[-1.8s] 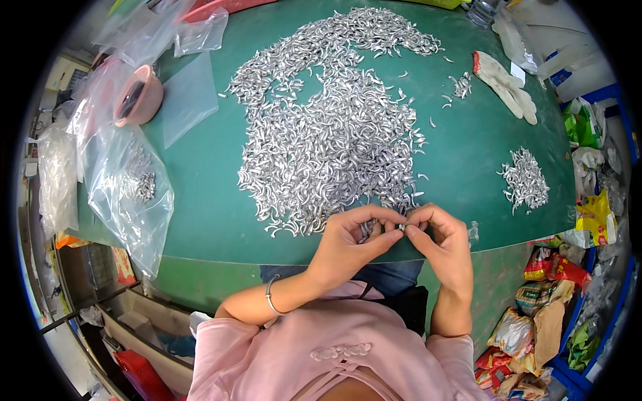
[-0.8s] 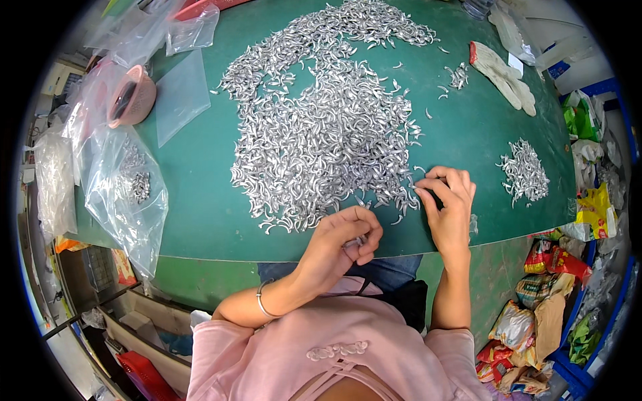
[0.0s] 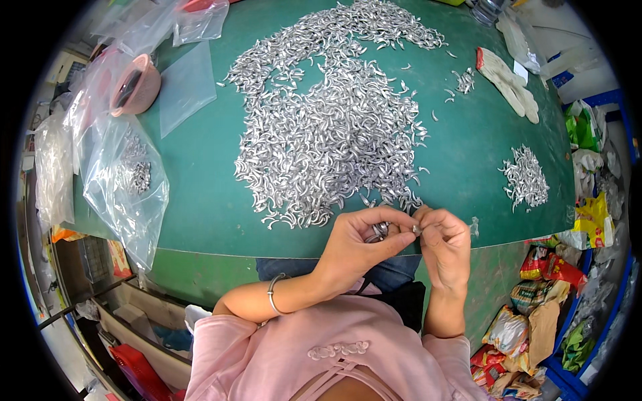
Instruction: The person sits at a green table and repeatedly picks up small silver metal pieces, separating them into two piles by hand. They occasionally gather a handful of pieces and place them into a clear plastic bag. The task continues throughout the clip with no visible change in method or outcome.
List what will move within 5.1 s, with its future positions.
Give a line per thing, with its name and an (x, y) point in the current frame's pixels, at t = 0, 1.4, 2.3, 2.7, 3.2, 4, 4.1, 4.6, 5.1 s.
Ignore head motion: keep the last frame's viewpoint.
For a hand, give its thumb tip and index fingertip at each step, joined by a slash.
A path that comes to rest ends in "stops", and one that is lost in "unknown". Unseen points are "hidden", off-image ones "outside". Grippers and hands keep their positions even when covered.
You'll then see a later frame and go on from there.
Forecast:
handful of silver metal pieces: (378, 232) (401, 279) (391, 292) (392, 289) (389, 291) (385, 295) (383, 296) (380, 296) (381, 288)
small curved silver piece: (415, 230) (450, 295) (440, 314) (437, 314) (436, 318) (438, 312) (437, 314) (434, 314) (433, 305)
left hand: (408, 237)/(413, 226) (436, 302)/(447, 286) (424, 313)/(435, 304) (423, 304)/(432, 300) (421, 305)/(435, 305) (427, 310)/(438, 300) (426, 311)/(436, 303) (424, 312)/(434, 304) (419, 305)/(430, 294)
right hand: (423, 229)/(420, 224) (456, 294)/(437, 286) (444, 315)/(433, 305) (443, 316)/(433, 301) (451, 314)/(436, 308) (439, 307)/(427, 300) (437, 309)/(422, 298) (436, 310)/(419, 298) (434, 303)/(435, 290)

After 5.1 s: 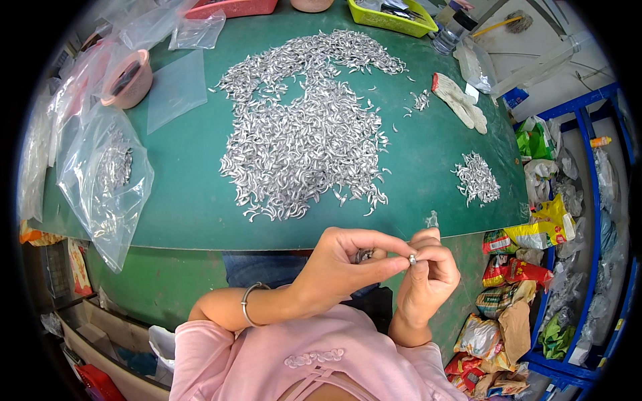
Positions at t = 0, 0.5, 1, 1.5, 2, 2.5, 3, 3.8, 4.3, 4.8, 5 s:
small curved silver piece: (412, 260) (412, 250) (415, 250) (416, 254) (416, 254) (416, 250) (413, 249) (410, 246) (415, 251) stops
left hand: (399, 266)/(407, 256) (401, 260)/(410, 246) (403, 256)/(416, 243) (404, 261)/(413, 248) (406, 263)/(414, 249) (403, 260)/(411, 244) (404, 260)/(409, 244) (403, 246)/(404, 246) (404, 254)/(413, 249) stops
right hand: (412, 260)/(410, 254) (409, 250)/(410, 246) (403, 247)/(410, 242) (400, 255)/(404, 245) (400, 258)/(401, 248) (406, 257)/(399, 248) (403, 254)/(398, 248) (397, 246)/(403, 241) (407, 251)/(407, 244) (408, 260)/(397, 250) (406, 259)/(396, 250)

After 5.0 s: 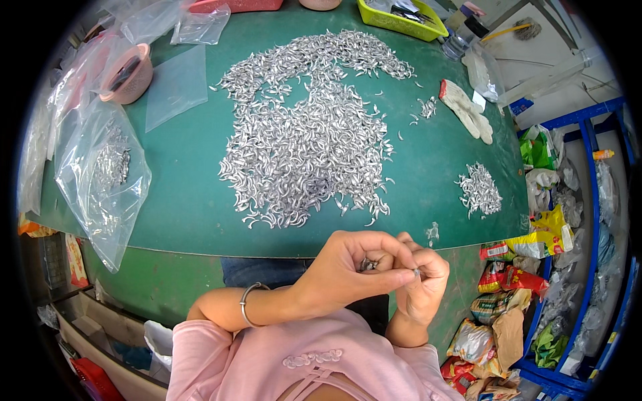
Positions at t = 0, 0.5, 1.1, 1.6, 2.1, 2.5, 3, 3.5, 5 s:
small curved silver piece: (417, 273) (410, 265) (406, 260) (410, 264) (408, 262) (408, 265) (412, 267) (414, 271) (408, 259)
left hand: (405, 278)/(409, 269) (398, 271)/(406, 263) (397, 263)/(397, 258) (399, 268)/(405, 262) (397, 266)/(404, 261) (398, 269)/(405, 261) (402, 275)/(412, 262) (403, 280)/(413, 267) (400, 268)/(402, 257)
right hand: (406, 278)/(397, 267) (399, 263)/(405, 259) (398, 259)/(406, 254) (408, 271)/(399, 265) (406, 265)/(403, 259) (405, 266)/(406, 257) (397, 267)/(402, 258) stops

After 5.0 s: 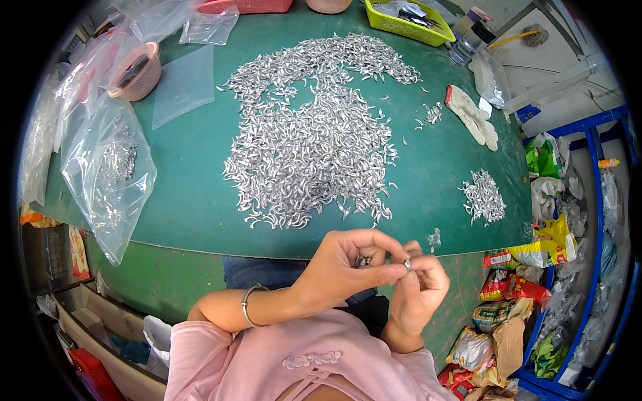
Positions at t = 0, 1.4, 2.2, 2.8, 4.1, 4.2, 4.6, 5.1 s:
handful of silver metal pieces: (362, 262) (358, 256) (360, 256) (360, 261) (332, 234) (337, 233) (339, 231) (341, 238)
small curved silver piece: (407, 264) (398, 257) (404, 259) (406, 264) (390, 206) (389, 204) (391, 204) (382, 234)
left hand: (399, 273)/(401, 262) (390, 264)/(398, 255) (392, 261)/(398, 258) (392, 267)/(397, 262) (358, 232)/(362, 228) (360, 231)/(365, 227) (366, 229)/(370, 226) (374, 239)/(376, 232)
right hand: (397, 273)/(400, 267) (405, 257)/(400, 256) (398, 258)/(408, 259) (409, 263)/(404, 261) (393, 208)/(397, 204) (392, 207)/(396, 202) (389, 213)/(396, 200) (380, 221)/(386, 211)

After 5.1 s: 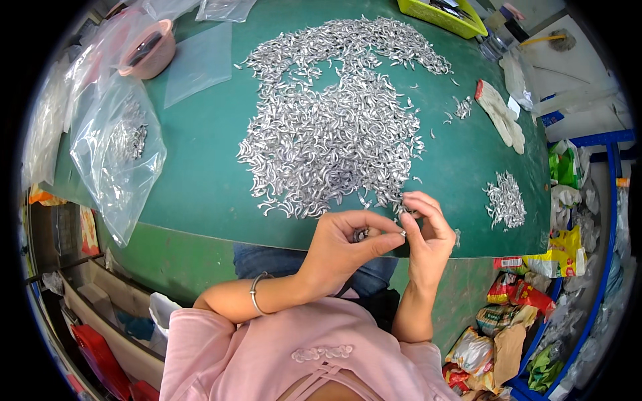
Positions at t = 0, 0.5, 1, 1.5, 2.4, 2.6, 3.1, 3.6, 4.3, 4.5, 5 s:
handful of silver metal pieces: (360, 235) (366, 262) (354, 305) (343, 334) (327, 356) (326, 356) (327, 345) (337, 310) (362, 272) (361, 268) (367, 263)
small curved silver piece: (403, 234) (419, 265) (412, 318) (396, 352) (377, 383) (377, 382) (381, 368) (390, 332) (408, 287) (409, 275) (413, 270)
left hand: (395, 239)/(398, 231) (404, 274)/(410, 265) (392, 324)/(401, 312) (381, 348)/(391, 344) (362, 383)/(370, 377) (362, 382)/(369, 378) (364, 370)/(372, 368) (374, 333)/(382, 328) (398, 283)/(405, 282) (397, 278)/(404, 272) (401, 275)/(408, 267)
right hand: (402, 218)/(409, 208) (408, 269)/(411, 261) (398, 319)/(403, 306) (385, 356)/(390, 343) (371, 385)/(368, 363) (372, 385)/(369, 362) (380, 372)/(379, 350) (390, 332)/(392, 319) (406, 292)/(407, 285) (402, 277)/(409, 272) (406, 267)/(417, 266)

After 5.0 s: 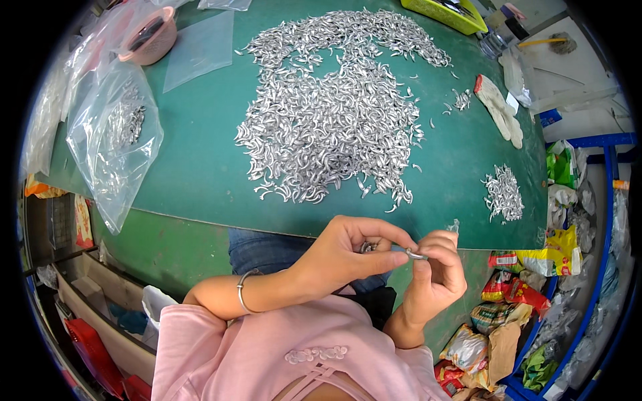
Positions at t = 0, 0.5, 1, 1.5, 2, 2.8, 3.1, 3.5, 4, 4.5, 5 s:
handful of silver metal pieces: (367, 247) (368, 246) (351, 235) (351, 237) (351, 239) (346, 240) (353, 240) (358, 220) (355, 223) (360, 221) (364, 227)
small curved silver piece: (416, 166) (416, 166) (416, 166) (416, 166) (416, 166) (416, 166) (419, 167) (393, 212) (393, 222) hidden hidden
small curved silver piece: hidden hidden hidden hidden (411, 210) (411, 210) (411, 210) (411, 210) (411, 210) (411, 207) (394, 226)
left hand: (402, 259)/(409, 251) (402, 251)/(412, 249) (359, 215)/(367, 224) (364, 218)/(381, 218) (364, 226)/(380, 220) (359, 228)/(377, 220) (364, 231)/(380, 222) (385, 226)/(391, 206) (385, 224)/(390, 217) (370, 218)/(382, 216) (388, 234)/(392, 225)
right hand: (407, 252)/(418, 251) (406, 252)/(417, 251) (417, 211)/(422, 204) (414, 207)/(421, 200) (421, 204)/(424, 201) (455, 201)/(461, 194) (424, 175)/(428, 173) (396, 217)/(395, 216) (393, 229)/(394, 224) (416, 213)/(422, 208) (395, 232)/(402, 226)

